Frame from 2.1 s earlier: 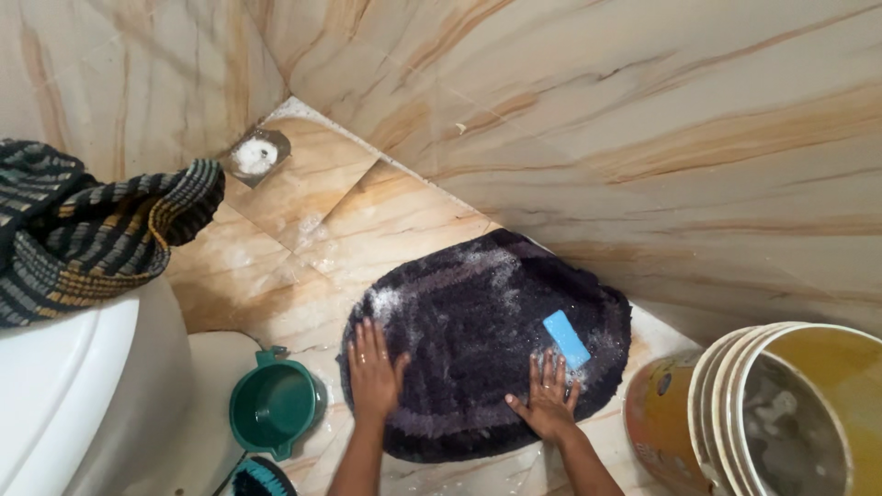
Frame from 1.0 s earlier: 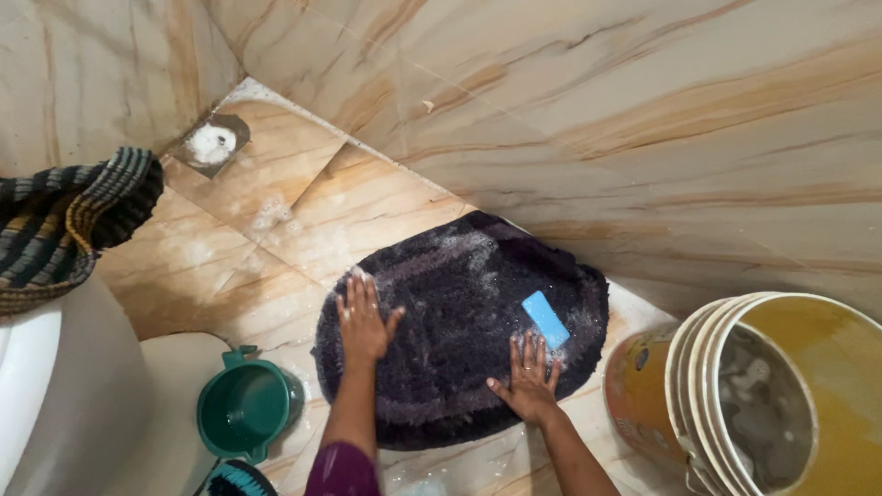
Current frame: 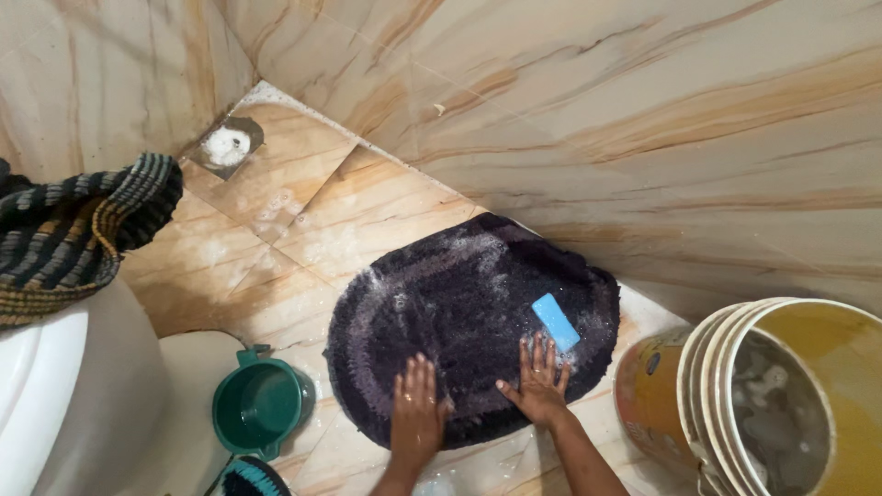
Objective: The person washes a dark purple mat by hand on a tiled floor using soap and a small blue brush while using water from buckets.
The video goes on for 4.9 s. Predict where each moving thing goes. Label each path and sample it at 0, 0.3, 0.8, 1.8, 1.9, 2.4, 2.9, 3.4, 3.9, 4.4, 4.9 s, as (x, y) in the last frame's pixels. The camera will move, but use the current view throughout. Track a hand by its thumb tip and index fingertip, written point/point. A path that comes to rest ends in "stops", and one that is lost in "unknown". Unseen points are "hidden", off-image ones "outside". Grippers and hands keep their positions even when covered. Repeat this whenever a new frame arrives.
left hand: (446, 392)/(418, 360) (436, 314)/(403, 284) (461, 410)/(428, 373) (389, 322)/(349, 303) (446, 350)/(407, 319) (402, 314)/(363, 293) (405, 288)/(371, 265) (388, 271)/(345, 263) (384, 285)/(342, 272) (378, 416)/(330, 389) (392, 441)/(341, 384)

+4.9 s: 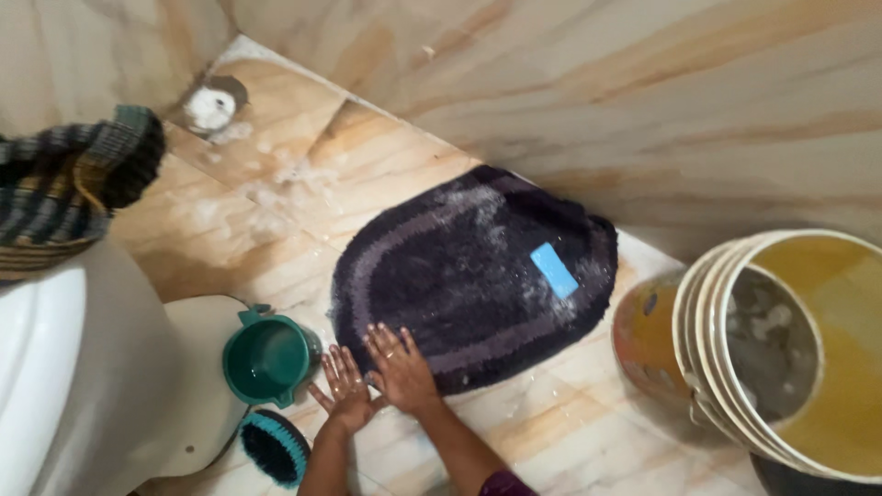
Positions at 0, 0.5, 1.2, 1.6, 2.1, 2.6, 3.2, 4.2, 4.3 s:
right hand: (372, 369)/(374, 327) (461, 327)/(485, 295) (392, 415)/(395, 362) (440, 315)/(472, 273) (394, 329)/(405, 275) (337, 356)/(334, 306) (333, 325)/(339, 282) (363, 349)/(351, 305) (385, 274)/(391, 233)

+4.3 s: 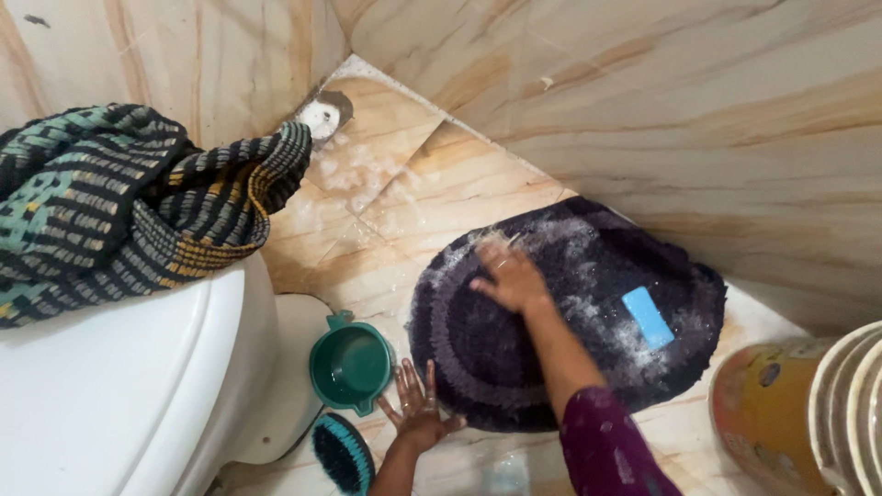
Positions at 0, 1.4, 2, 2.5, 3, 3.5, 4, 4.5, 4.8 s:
right hand: (465, 288)/(473, 247) (464, 267)/(478, 224) (459, 298)/(472, 254) (458, 329)/(457, 292) (445, 382)/(444, 337) (430, 394)/(444, 342) (439, 386)/(452, 337) (497, 344)/(523, 306) (525, 402)/(527, 352)

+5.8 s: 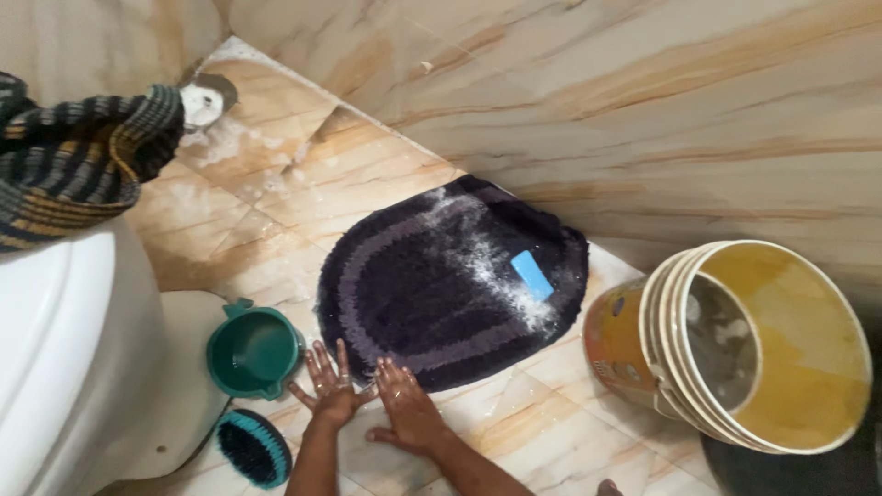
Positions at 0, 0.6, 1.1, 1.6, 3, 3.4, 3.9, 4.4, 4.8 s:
left hand: (380, 394)/(338, 342) (376, 394)/(333, 344) (378, 395)/(337, 344) (378, 395)/(336, 344) (243, 328)/(251, 330) (386, 344)/(387, 316) (381, 395)/(329, 348) stops
right hand: (372, 424)/(388, 358) (371, 415)/(365, 357) (364, 409)/(363, 344) (377, 322)/(395, 271) (371, 347)/(388, 290) (381, 342)/(388, 296) (380, 337)/(375, 296) (360, 353)/(351, 314) (361, 379)/(344, 336)

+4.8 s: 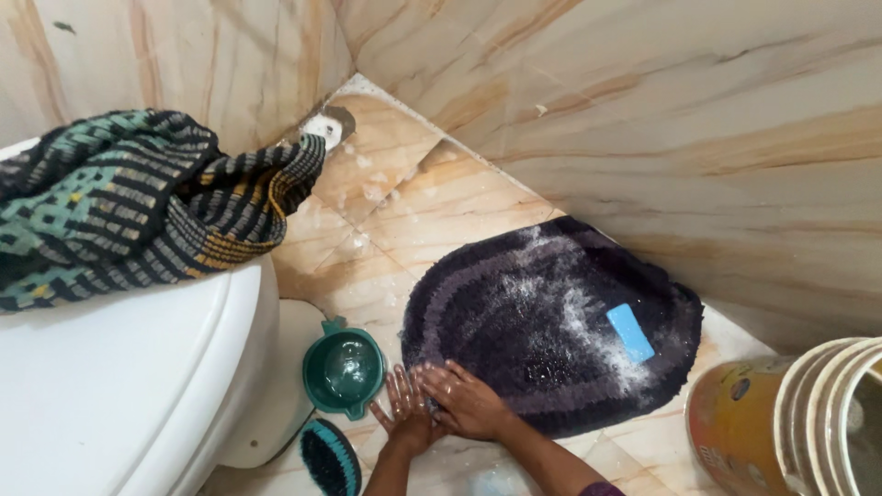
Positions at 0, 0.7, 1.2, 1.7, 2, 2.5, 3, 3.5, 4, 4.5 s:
dark purple oval mat: (551, 328) (551, 328) (551, 328) (551, 328) (551, 328) (526, 365) (522, 350) (515, 380) (533, 372) (533, 372)
blue soap bar: (630, 333) (630, 333) (630, 333) (630, 333) (630, 333) (630, 333) (630, 333) (630, 333) (594, 366) (571, 367)
left hand: (454, 430)/(412, 372) (455, 434)/(408, 374) (454, 436)/(408, 375) (458, 433)/(409, 373) (460, 437)/(410, 378) (458, 420)/(407, 371) (424, 373)/(404, 362) (427, 405)/(410, 404) (475, 474)/(444, 389) (478, 474)/(447, 391)
right hand: (439, 412)/(426, 365) (425, 350)/(428, 312) (407, 373)/(399, 332) (437, 357)/(454, 307) (489, 396)/(503, 347) (502, 470)/(508, 398) (500, 434)/(498, 393) (475, 476)/(465, 446) (583, 365)/(609, 338) (491, 361)/(496, 325)

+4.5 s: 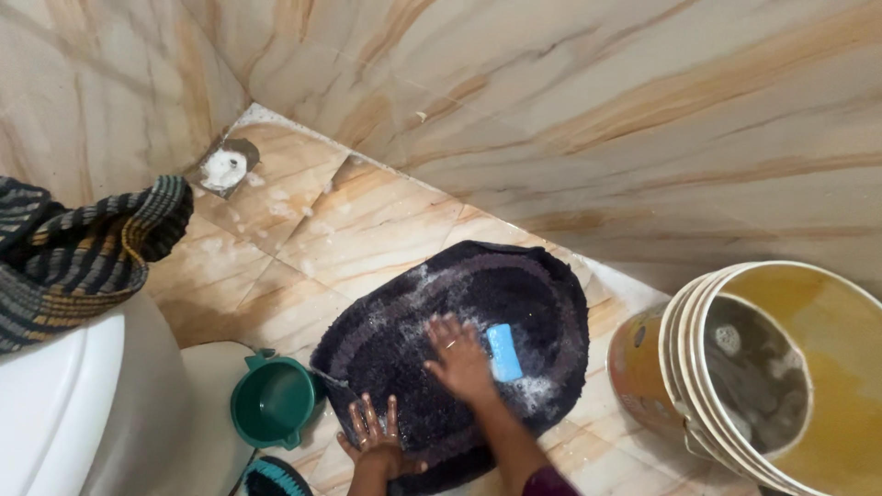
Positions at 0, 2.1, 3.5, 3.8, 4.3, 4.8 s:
blue soap bar: (503, 353) (454, 271) (439, 314) (378, 365) (422, 311) (459, 281)
right hand: (427, 360)/(428, 325) (455, 277)/(434, 262) (443, 332)/(452, 304) (398, 371)/(380, 358) (428, 315)/(430, 299) (463, 278)/(469, 286)

